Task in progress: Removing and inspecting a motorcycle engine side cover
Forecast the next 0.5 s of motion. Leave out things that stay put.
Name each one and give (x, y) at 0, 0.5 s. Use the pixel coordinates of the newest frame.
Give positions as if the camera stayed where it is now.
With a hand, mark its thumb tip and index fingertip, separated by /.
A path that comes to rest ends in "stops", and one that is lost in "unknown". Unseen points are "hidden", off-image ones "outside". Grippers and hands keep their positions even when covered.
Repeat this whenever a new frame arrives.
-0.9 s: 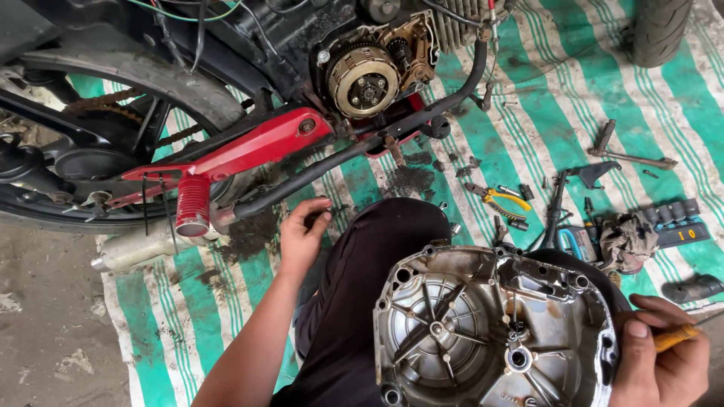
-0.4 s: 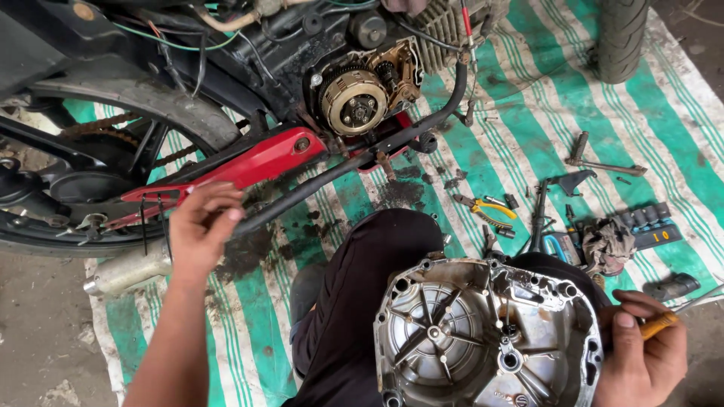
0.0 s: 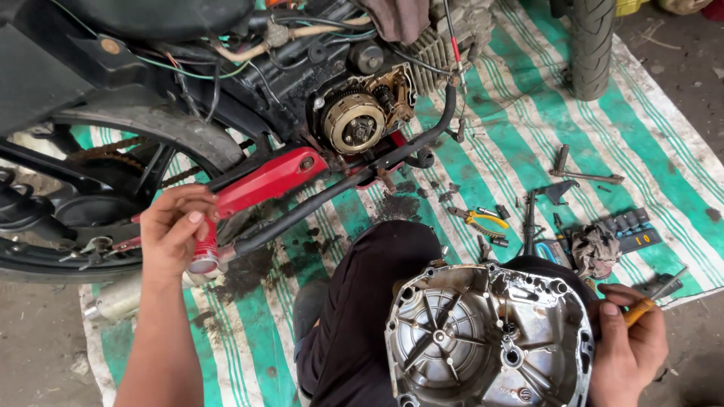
orange-handled screwdriver: (647, 304) (630, 288)
left hand: (207, 218)/(205, 190) (223, 200)/(225, 187)
right hand: (608, 307)/(613, 299) (596, 297)/(600, 289)

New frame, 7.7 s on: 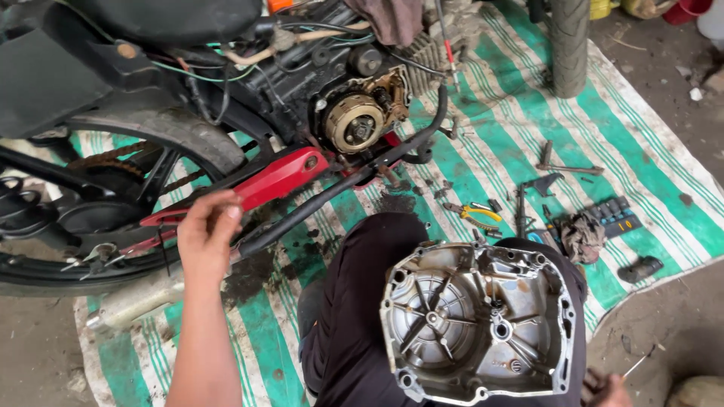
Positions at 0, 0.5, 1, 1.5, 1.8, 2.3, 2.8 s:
silver engine side cover: (480, 323) (465, 338) (456, 344) (449, 349) (463, 368) (469, 388) (470, 384)
orange-handled screwdriver: hidden (656, 341) (619, 348) (622, 337) (632, 368) (653, 405) outside
left hand: (239, 211)/(234, 195) (448, 272)/(448, 250) (475, 270)/(477, 247) (481, 301)/(477, 268) (494, 334)/(493, 302) (457, 381)/(470, 347) (476, 386)/(487, 373)

